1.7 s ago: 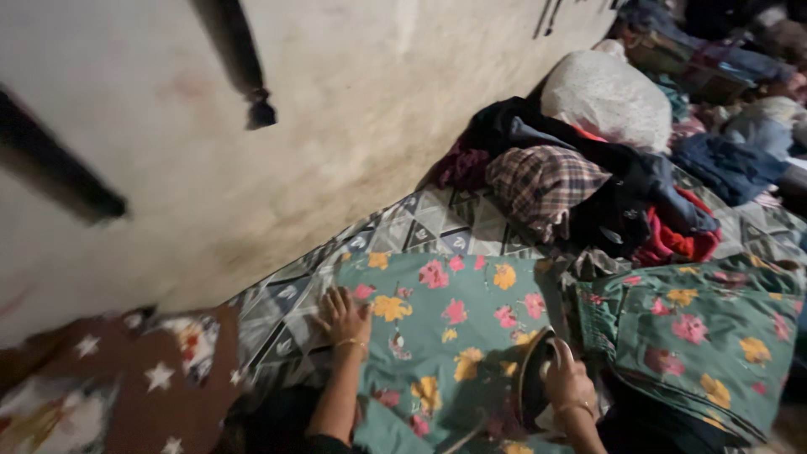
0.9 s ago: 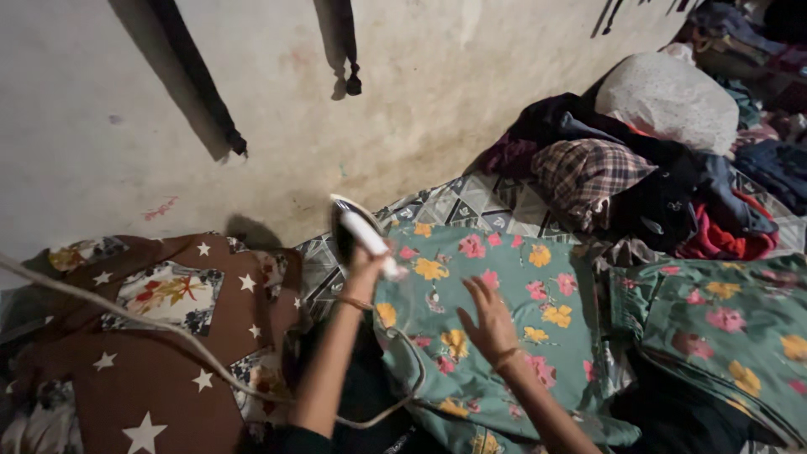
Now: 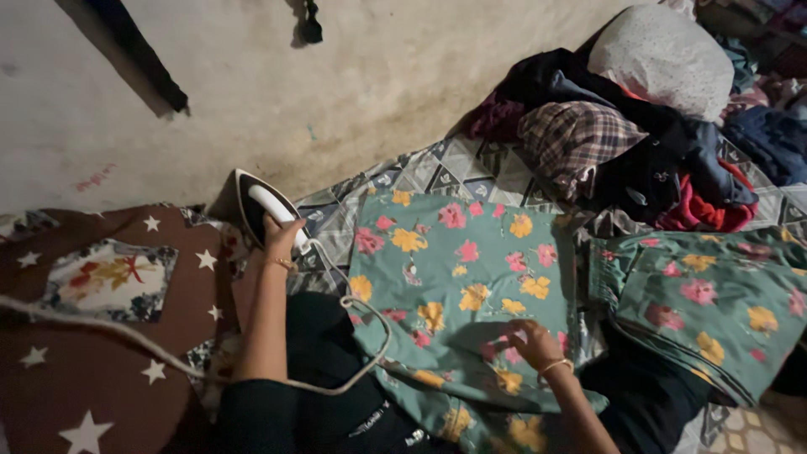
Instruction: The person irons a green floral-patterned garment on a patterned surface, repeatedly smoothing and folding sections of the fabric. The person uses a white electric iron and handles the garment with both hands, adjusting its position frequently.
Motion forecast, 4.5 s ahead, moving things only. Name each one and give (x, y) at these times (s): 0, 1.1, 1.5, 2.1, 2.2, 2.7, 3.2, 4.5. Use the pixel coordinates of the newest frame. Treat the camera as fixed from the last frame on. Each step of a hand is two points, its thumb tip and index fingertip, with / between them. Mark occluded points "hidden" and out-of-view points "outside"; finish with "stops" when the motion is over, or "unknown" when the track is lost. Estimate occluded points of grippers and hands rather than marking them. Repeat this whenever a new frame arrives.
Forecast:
white and black electric iron: (269, 212) (287, 206) stops
green floral garment: (460, 303) (508, 341) (544, 321) (651, 221) (664, 182) (578, 184) (520, 251) (519, 295)
left hand: (303, 216)/(276, 202) (520, 268)/(519, 261) (451, 291)/(449, 271) (398, 147)/(402, 131) (373, 87)/(381, 62) (229, 16)/outside (337, 122)/(326, 105) (413, 232)/(398, 210)
right hand: (508, 336)/(510, 321) (519, 279)/(522, 247) (724, 220)/(730, 207) outside outside outside (762, 183)/(761, 184) (704, 253)/(707, 250)

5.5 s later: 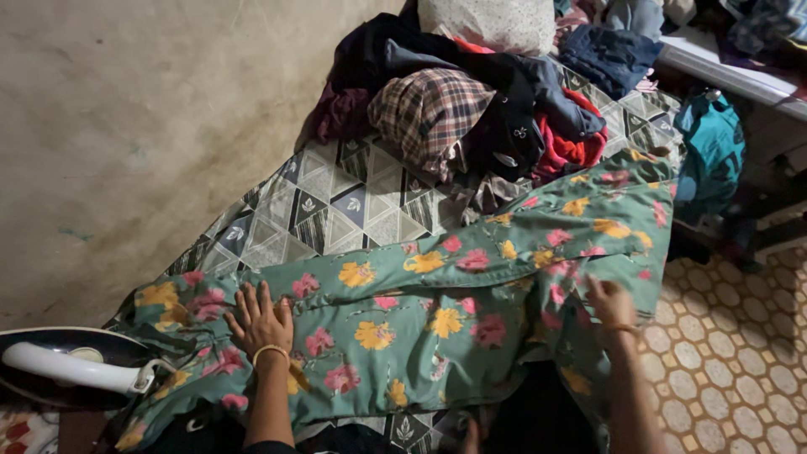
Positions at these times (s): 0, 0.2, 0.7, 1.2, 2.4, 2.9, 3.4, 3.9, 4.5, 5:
white and black electric iron: (73, 368) (73, 368) (73, 368) (73, 368) (73, 368) (73, 368) (73, 368) (73, 368) (73, 368) (37, 383)
green floral garment: (403, 328) (405, 329) (407, 331) (406, 327) (410, 330) (402, 335) (369, 330) (380, 328) (379, 318) (379, 318)
left hand: (284, 302)/(262, 283) (284, 307)/(262, 288) (281, 308)/(260, 289) (281, 308)/(259, 288) (274, 309)/(252, 290) (275, 308)/(241, 292) (258, 307)/(230, 295) (190, 296)/(179, 274) (301, 290)/(285, 266) (112, 354)/(68, 378)
right hand: (586, 273)/(588, 289) (567, 270)/(575, 272) (671, 241)/(677, 250) (665, 226)/(667, 222) (621, 227)/(632, 230) (545, 201)/(572, 189) (415, 278)/(429, 252) (439, 253)/(435, 246) (330, 301)/(327, 273) (424, 315)/(434, 290)

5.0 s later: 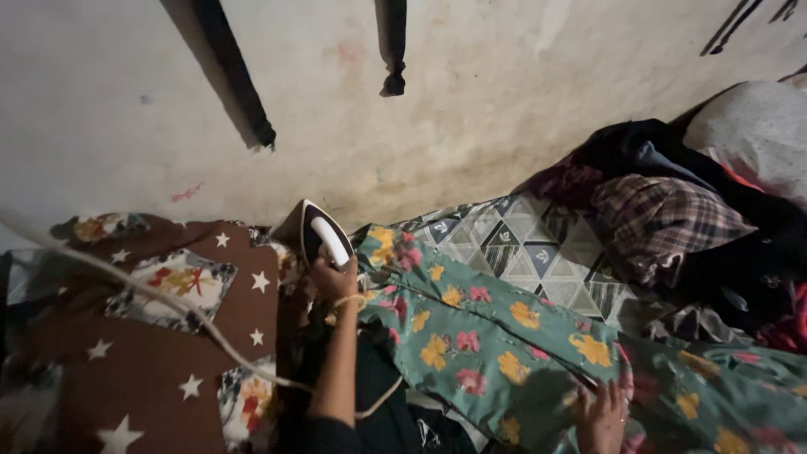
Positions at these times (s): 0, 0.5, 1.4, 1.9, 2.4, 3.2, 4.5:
white and black electric iron: (327, 242) (256, 192) (549, 363) (550, 387) (536, 374) (429, 271) (483, 297)
green floral garment: (530, 356) (530, 356) (530, 356) (530, 356) (597, 380) (530, 341) (548, 367)
left hand: (354, 253)/(326, 251) (298, 223)/(270, 207) (551, 340)/(547, 351) (402, 280)/(408, 255) (372, 249)/(362, 238) (378, 228)/(364, 225) (409, 271)/(385, 254)
right hand: (580, 383)/(602, 367) (644, 361)/(650, 351) (553, 362)/(567, 362) (565, 379)/(568, 379) (543, 368)/(564, 370) (426, 266)/(441, 246) (485, 286)/(488, 272)

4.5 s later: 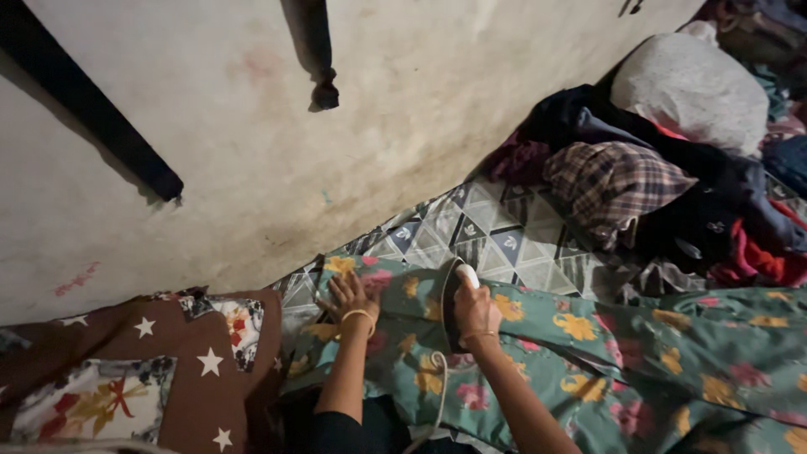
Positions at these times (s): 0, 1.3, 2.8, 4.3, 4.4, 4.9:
white and black electric iron: (463, 303) (600, 341) (267, 287) (282, 298) stops
green floral garment: (542, 366) (542, 366) (542, 366) (568, 358) (569, 359) (583, 362)
left hand: (378, 287)/(348, 273) (412, 290)/(394, 266) (299, 288)/(276, 277) (158, 391)/(157, 385) (220, 372)/(209, 369) (373, 346)/(371, 340)
right hand: (463, 291)/(463, 275) (601, 326)/(607, 312) (558, 437)/(555, 401) (658, 425)/(654, 409) (659, 430)/(657, 415) (694, 431)/(686, 419)

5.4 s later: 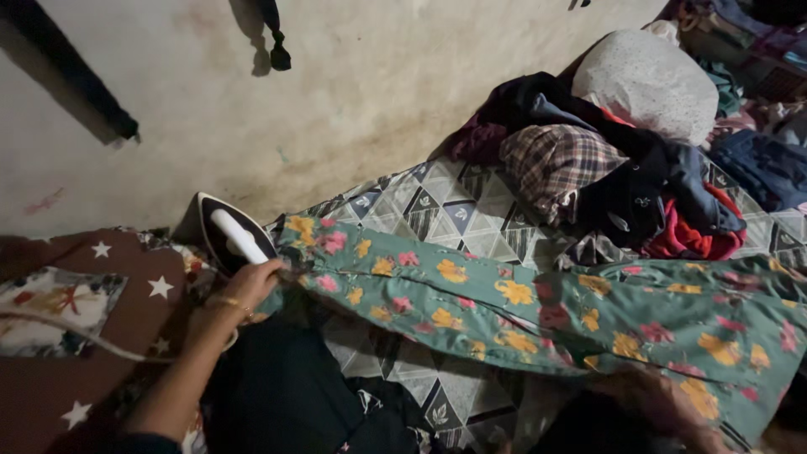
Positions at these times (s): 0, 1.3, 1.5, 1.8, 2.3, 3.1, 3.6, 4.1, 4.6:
white and black electric iron: (236, 237) (236, 237) (236, 237) (236, 237) (236, 237) (236, 237) (236, 237) (236, 237) (210, 218)
left hand: (281, 277)/(287, 265) (328, 291)/(313, 277) (306, 295)/(279, 288) (302, 279)/(294, 278) (287, 318)/(272, 314) (366, 300)/(366, 294) (433, 317)/(424, 294) (319, 257)/(298, 252) (241, 233)/(212, 219)
right hand: (618, 384)/(613, 367) (655, 377)/(652, 366) (635, 360)/(634, 351) (635, 350)/(636, 342) (655, 344)/(659, 340) (538, 350)/(543, 343) (455, 337)/(467, 304) (515, 320)/(531, 296) (401, 358)/(402, 321)

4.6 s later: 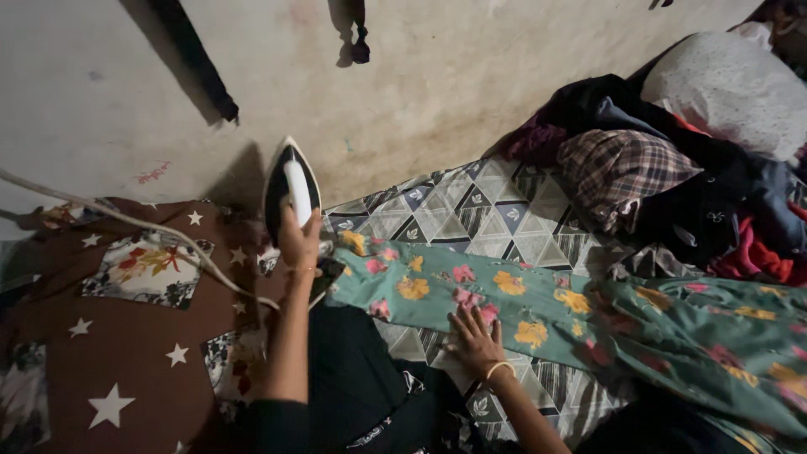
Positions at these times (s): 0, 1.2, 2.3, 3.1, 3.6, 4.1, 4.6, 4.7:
white and black electric iron: (293, 195) (416, 278) (405, 289) (459, 356) stops
green floral garment: (561, 318) (557, 318) (555, 321) (555, 320) (551, 326) (555, 306) (565, 289) (562, 293)
left hand: (317, 212)/(293, 197) (364, 254)/(343, 249) (357, 252)/(341, 253) (351, 226)/(325, 229) (345, 219)/(325, 240) (349, 215)/(340, 219) (363, 230)/(357, 230) (369, 240)/(360, 241)
right hand: (448, 348)/(452, 313) (399, 287)/(423, 260) (397, 292)/(397, 268) (512, 333)/(522, 316) (582, 303)/(582, 292) (598, 271)/(603, 260) (522, 304)/(518, 295) (487, 331)/(493, 314)

